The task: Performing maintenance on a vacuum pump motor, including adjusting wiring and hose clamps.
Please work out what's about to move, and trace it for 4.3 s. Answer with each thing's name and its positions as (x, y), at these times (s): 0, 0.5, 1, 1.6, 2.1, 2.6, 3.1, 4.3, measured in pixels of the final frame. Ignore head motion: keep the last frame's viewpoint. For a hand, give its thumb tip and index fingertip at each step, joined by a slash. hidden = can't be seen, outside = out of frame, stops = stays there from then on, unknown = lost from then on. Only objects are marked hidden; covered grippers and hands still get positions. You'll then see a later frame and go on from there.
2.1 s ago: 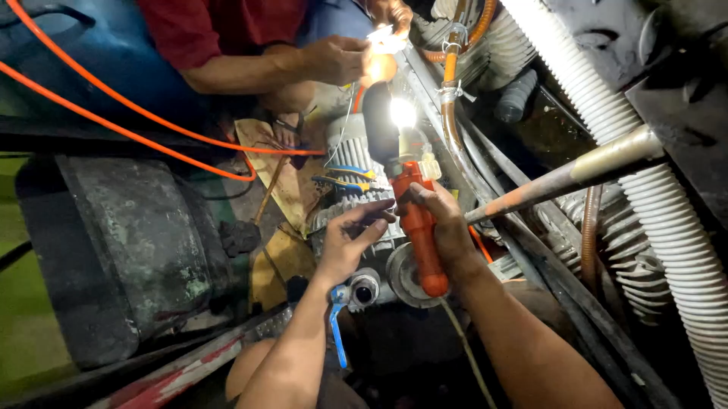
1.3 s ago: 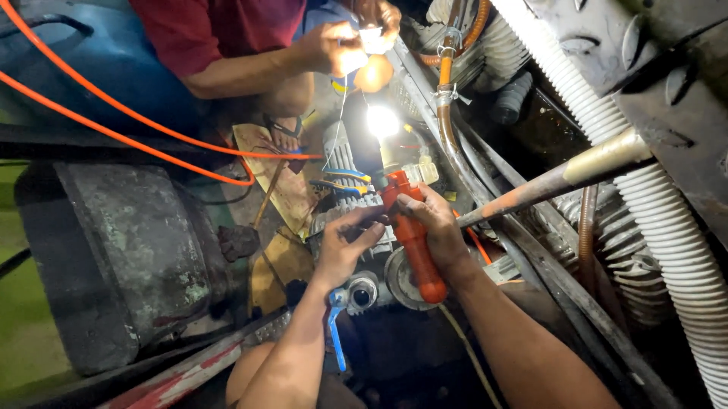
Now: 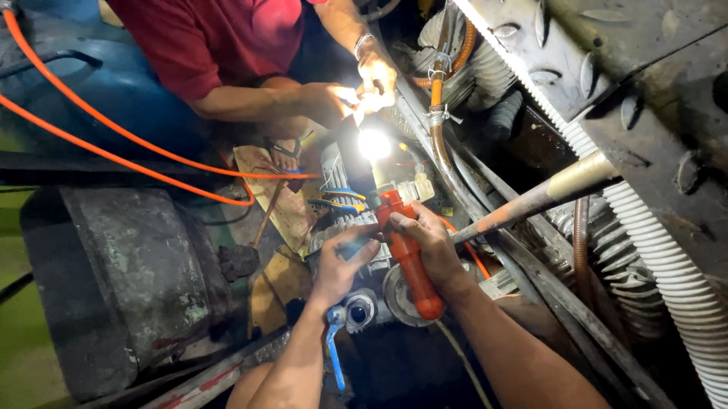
left hand: (379, 247)/(379, 231) (379, 245)/(381, 231) (379, 245)/(378, 234) (383, 244)/(379, 241) (381, 246)/(377, 246) stops

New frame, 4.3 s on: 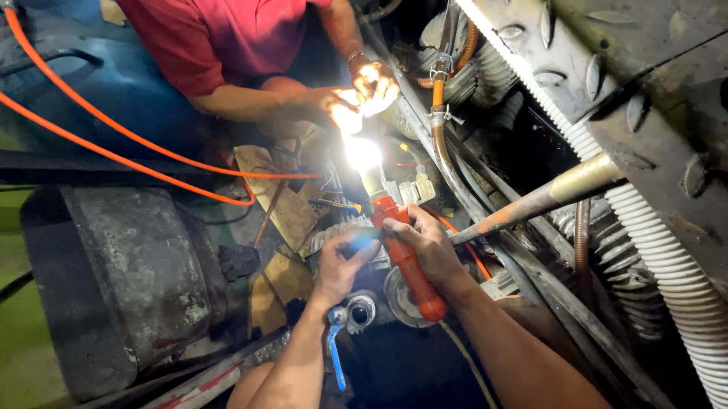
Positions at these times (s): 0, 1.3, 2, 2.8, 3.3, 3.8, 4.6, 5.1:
left hand: (384, 242)/(376, 246) (383, 244)/(376, 249) (381, 245)/(378, 245) (388, 238)/(383, 236) stops

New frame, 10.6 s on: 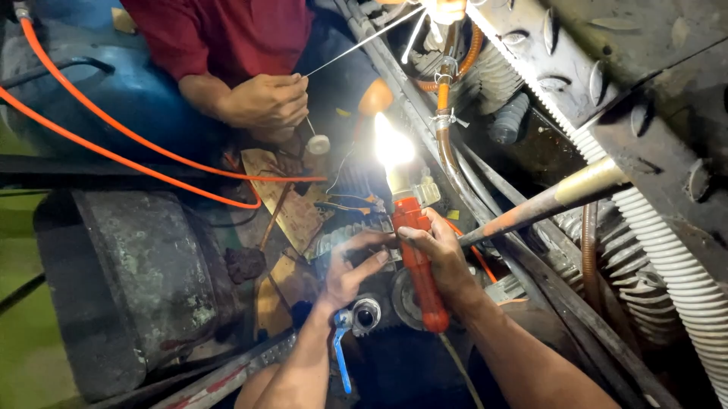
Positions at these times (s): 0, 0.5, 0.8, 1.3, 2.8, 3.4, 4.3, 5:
right hand: (398, 227)/(405, 229) (398, 226)/(406, 228) (401, 241)/(397, 225) (397, 226)/(406, 227) (397, 230)/(405, 230) (398, 246)/(392, 233) (401, 229)/(403, 230) (399, 228)/(403, 228)

